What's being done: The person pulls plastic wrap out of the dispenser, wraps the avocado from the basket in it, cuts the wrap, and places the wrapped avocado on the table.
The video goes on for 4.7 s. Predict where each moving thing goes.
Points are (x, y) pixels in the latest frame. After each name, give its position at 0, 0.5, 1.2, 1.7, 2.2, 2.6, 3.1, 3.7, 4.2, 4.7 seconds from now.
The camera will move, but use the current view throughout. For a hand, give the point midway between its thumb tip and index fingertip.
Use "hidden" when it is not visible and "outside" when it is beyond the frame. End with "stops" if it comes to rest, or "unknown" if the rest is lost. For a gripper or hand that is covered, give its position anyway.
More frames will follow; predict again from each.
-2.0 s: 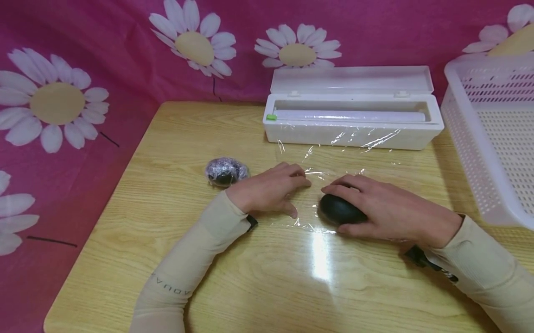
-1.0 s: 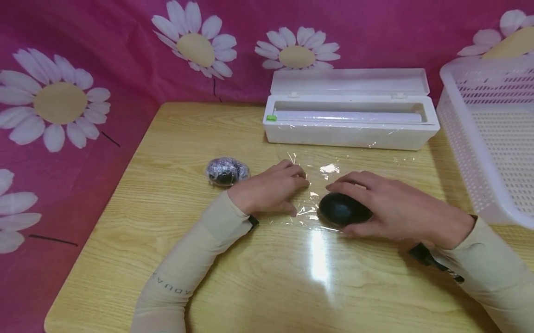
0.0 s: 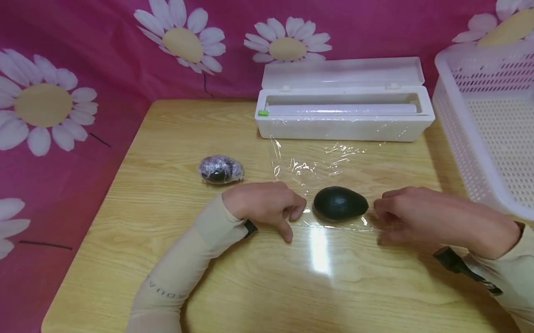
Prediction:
dark green avocado: (340, 203) (340, 203) (340, 203) (340, 203) (340, 203) (340, 203) (338, 195) (339, 186) (336, 181) (339, 184)
clear plastic wrap sheet: (340, 177) (339, 177) (340, 177) (340, 177) (340, 178) (340, 177) (340, 172) (340, 167) (338, 162) (342, 163)
left hand: (293, 228) (290, 228) (290, 224) (289, 219) (287, 219) (285, 213) (287, 202) (311, 183) (314, 175) (321, 172)
right hand: (382, 232) (387, 229) (383, 232) (385, 226) (383, 230) (387, 221) (391, 211) (379, 189) (377, 178) (375, 176)

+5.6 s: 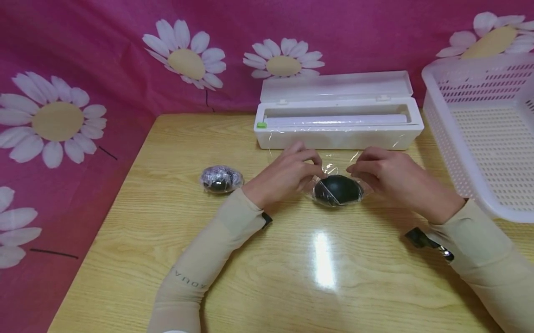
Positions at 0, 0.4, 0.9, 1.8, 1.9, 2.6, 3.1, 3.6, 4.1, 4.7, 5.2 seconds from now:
left hand: (319, 176) (323, 177) (325, 177) (336, 185) (336, 184) (327, 181) (326, 183) (326, 181) (323, 180) stops
right hand: (352, 174) (349, 178) (347, 180) (337, 189) (338, 187) (343, 190) (346, 187) (345, 189) (347, 187) stops

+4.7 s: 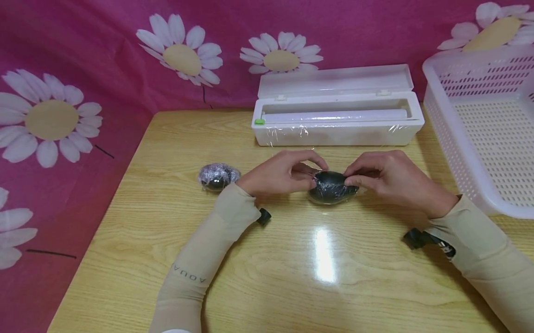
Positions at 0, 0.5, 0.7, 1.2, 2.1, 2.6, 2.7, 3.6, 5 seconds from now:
right hand: (346, 180) (345, 181) (343, 181) (342, 175) (339, 187) (338, 188) (337, 187) (335, 180) (333, 176)

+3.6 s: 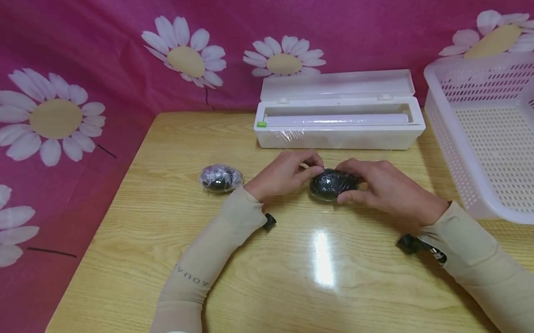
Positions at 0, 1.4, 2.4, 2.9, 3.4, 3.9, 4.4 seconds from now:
right hand: (335, 182) (334, 179) (349, 173) (352, 173) (344, 172) (334, 181) (334, 177)

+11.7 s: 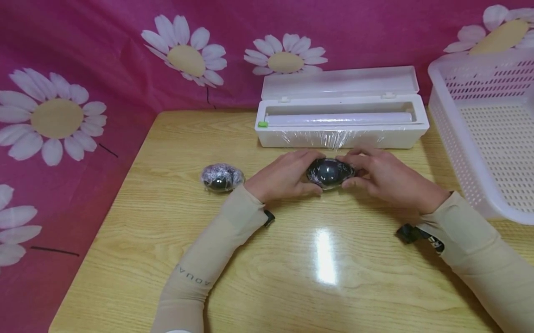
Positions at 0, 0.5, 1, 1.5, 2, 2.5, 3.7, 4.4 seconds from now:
clear plastic wrap sheet: (332, 153) (332, 152) (332, 153) (332, 154) (331, 154) (332, 153) (331, 155) (315, 157)
left hand: (324, 174) (325, 174) (323, 173) (323, 173) (325, 174) (325, 169) (324, 169) (279, 115)
right hand: (340, 173) (340, 173) (342, 172) (342, 173) (341, 175) (341, 172) (335, 176) (326, 146)

